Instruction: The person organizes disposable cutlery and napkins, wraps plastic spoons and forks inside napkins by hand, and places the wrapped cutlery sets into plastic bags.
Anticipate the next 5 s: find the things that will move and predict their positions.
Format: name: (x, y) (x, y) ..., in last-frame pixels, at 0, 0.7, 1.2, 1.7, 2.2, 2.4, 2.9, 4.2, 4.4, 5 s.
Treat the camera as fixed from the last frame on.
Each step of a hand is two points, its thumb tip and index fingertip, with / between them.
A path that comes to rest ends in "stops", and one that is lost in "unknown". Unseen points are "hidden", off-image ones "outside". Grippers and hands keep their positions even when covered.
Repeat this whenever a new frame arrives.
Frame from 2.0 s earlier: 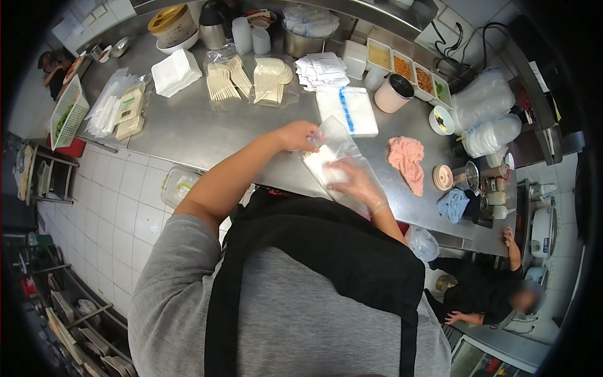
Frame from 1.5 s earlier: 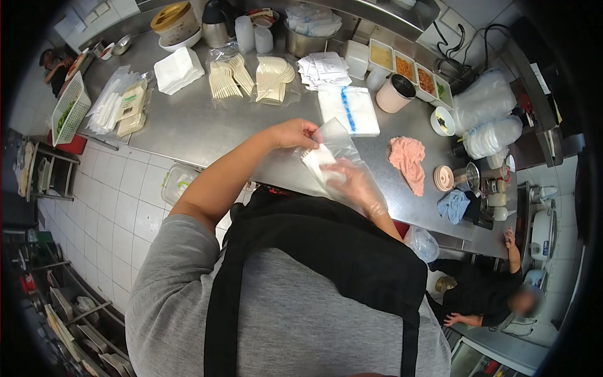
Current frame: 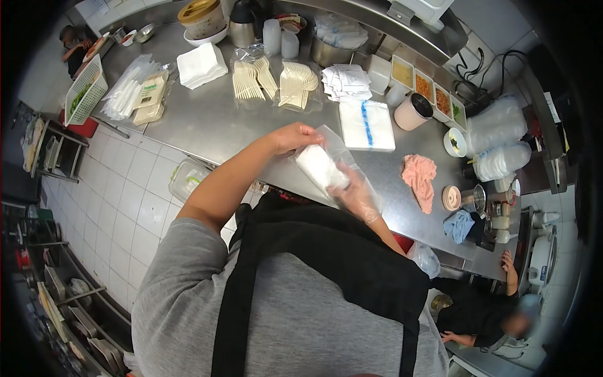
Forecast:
clear plastic bag: (337, 172) (309, 128) (203, 108) (170, 109) (125, 77) stops
napkin-wrapped cutlery set: (321, 168) (294, 124) (181, 118) (154, 117) (117, 85) stops
white paper napkin: (200, 64) (200, 64) (200, 64) (200, 64) (200, 64) (200, 64) (200, 63) (251, 140) stops
cream plastic fork: hidden hidden hidden hidden hidden hidden hidden (310, 108) (317, 134) (318, 150)
left hand: (322, 141)/(323, 147) (272, 117)/(277, 108) (161, 117)/(164, 110) (134, 118)/(136, 113) (110, 90)/(109, 97) (118, 78)/(102, 77) (194, 81)/(192, 77) (259, 98)/(262, 98) (263, 98)/(267, 97) (260, 105)/(263, 102)
right hand: (330, 190)/(340, 167) (320, 165)/(337, 121) (233, 101)/(249, 80) (193, 107)/(204, 87) (226, 122)/(226, 111) (224, 122)/(224, 111) (225, 125)/(224, 118) (310, 116)/(315, 117) (320, 153)/(328, 149) (321, 159)/(324, 158)

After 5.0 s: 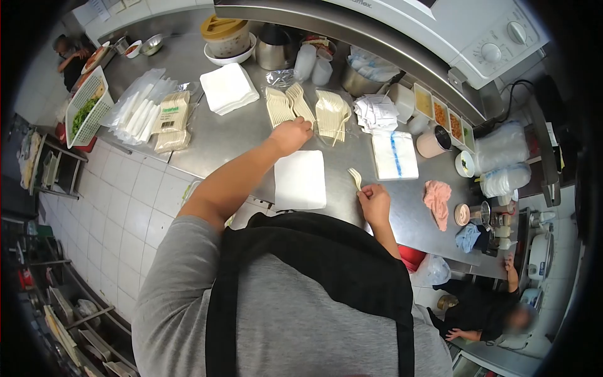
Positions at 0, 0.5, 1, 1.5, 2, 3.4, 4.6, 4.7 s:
white paper napkin: (300, 180) (300, 180) (302, 180) (301, 180) (301, 181) (381, 200) (425, 232) (423, 231)
cream plastic fork: (358, 184) (379, 186) (372, 180) (347, 173) (301, 170) hidden hidden hidden
cream plastic spoon: hidden (342, 171) (346, 177) (346, 177) (298, 169) hidden hidden hidden
left hand: (302, 139)/(305, 136) (349, 210)/(352, 209) (273, 211)/(290, 194) (273, 207)/(288, 198) (275, 206)/(282, 201) (364, 165)/(373, 154) (395, 166)/(400, 159) (396, 165)/(400, 162)
right hand: (361, 193)/(364, 191) (377, 194)/(382, 190) (373, 189)/(379, 180) (345, 180)/(352, 175) (311, 179)/(310, 171) (389, 207)/(398, 181) (430, 238)/(441, 222) (428, 238)/(439, 221)

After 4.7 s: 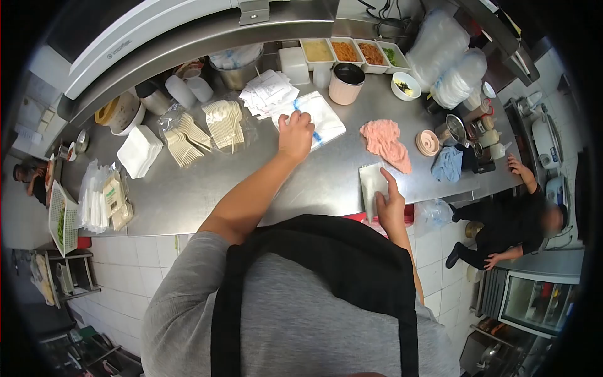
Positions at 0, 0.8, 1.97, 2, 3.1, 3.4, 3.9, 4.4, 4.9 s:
white paper napkin: (373, 188) (367, 181) (414, 161) (419, 160) (370, 159) (353, 169) (330, 186) (310, 192) (276, 185)
clear plastic bag: (312, 121) (328, 147) (377, 108) (380, 108) (379, 154) (367, 168) (349, 187) (330, 188) (295, 182)
left hand: (307, 134)/(310, 128) (330, 155)/(327, 147) (348, 122)/(362, 110) (352, 132)/(364, 119) (368, 209)/(398, 201) (370, 225)/(389, 222) (321, 163)/(324, 143) (303, 168)/(305, 161) (270, 178)/(272, 159)
right hand: (381, 194)/(384, 169) (370, 188)/(364, 182) (405, 173)/(411, 160) (411, 174)/(418, 160) (366, 183)/(373, 164) (353, 187)/(358, 166) (339, 202)/(334, 187) (333, 212)/(314, 195) (302, 214)/(284, 180)

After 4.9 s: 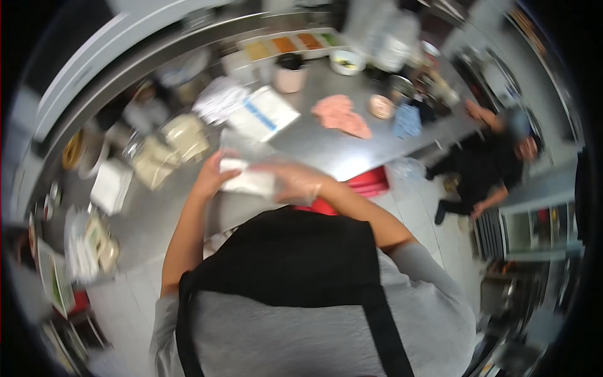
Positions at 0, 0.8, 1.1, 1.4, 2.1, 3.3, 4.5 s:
white paper napkin: (247, 178) (67, 244) (73, 253) stops
clear plastic bag: (264, 172) (65, 232) (69, 243) stops
white paper napkin: (110, 186) (110, 186) (110, 186) (110, 186) (110, 186) (109, 185) (196, 203)
left hand: (239, 173)/(236, 155) (68, 252)/(63, 252) (69, 258)/(62, 270) (66, 249)/(52, 253) (156, 226)/(154, 224) (112, 198)/(110, 199) (170, 180)/(172, 176)
right hand: (278, 198)/(252, 169) (170, 205)/(166, 198) (170, 216)/(165, 209) (175, 212)/(169, 203) (281, 124)/(278, 111) (277, 126)/(281, 118) (201, 157)/(204, 147)

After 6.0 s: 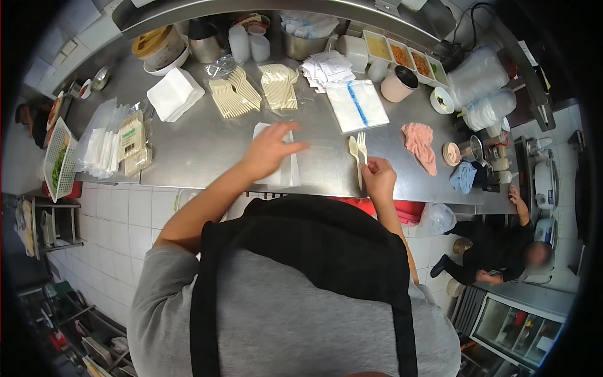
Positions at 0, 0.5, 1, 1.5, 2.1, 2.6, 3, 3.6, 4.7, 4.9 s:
white paper napkin: (276, 156) (281, 153) (298, 156) (295, 166) (305, 153) (311, 158) (402, 187) (420, 194) (405, 175) (404, 176)
cream plastic fork: (364, 152) (357, 155) (347, 152) (289, 155) hidden hidden hidden hidden hidden hidden
cream plastic spoon: (356, 158) (355, 157) (345, 151) (286, 155) hidden hidden hidden hidden hidden hidden
clear plastic bag: (357, 105) (357, 105) (357, 105) (357, 105) (357, 105) (357, 105) (357, 105) (357, 105) (369, 125) (371, 129)
left hand: (285, 150)/(301, 147) (308, 151)/(309, 151) (273, 195)/(286, 177) (274, 194)/(280, 186) (297, 142)/(298, 134) (303, 149)/(303, 142) (383, 144)/(396, 141) (403, 123)/(403, 108) (363, 112)/(358, 105) (369, 117)/(367, 112)
right hand: (363, 166)/(368, 161) (359, 169)/(363, 166) (353, 166)/(355, 162) (304, 164)/(302, 158) (309, 155)/(316, 151) (317, 154)/(318, 129) (409, 193)/(416, 171) (428, 202)/(433, 184) (410, 183)/(405, 173) (410, 185)/(404, 175)

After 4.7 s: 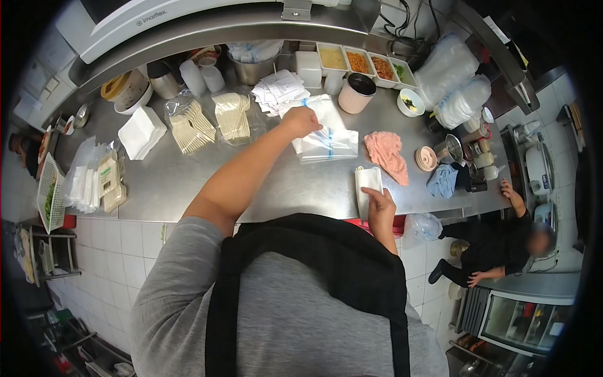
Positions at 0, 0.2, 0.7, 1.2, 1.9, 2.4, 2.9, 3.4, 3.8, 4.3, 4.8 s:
white paper napkin: (369, 190) (369, 192) (350, 177) (358, 180) (360, 181) (358, 179) (353, 176) (371, 153) (380, 174) (394, 181) (374, 198)
clear plastic bag: (326, 142) (329, 147) (337, 154) (332, 151) (332, 144) (335, 161) (334, 156) (347, 148) (312, 136) (324, 174) (340, 169)
left hand: (317, 130)/(312, 123) (324, 134)/(321, 129) (335, 172)/(331, 163) (337, 146)/(327, 128) (333, 139)/(329, 135) (340, 165)/(334, 162) (331, 141)/(329, 143) (362, 138)/(362, 131) (367, 175)/(371, 171) (334, 173)/(341, 170) (340, 176)/(359, 156)
right hand: (374, 199)/(366, 189) (374, 200)/(365, 191) (346, 170)/(346, 172) (355, 182)/(355, 178) (357, 184)/(357, 178) (353, 181)/(355, 177) (347, 174)/(350, 174) (363, 154)/(365, 151) (370, 180)/(373, 177) (382, 190)/(388, 182) (374, 212)/(367, 198)

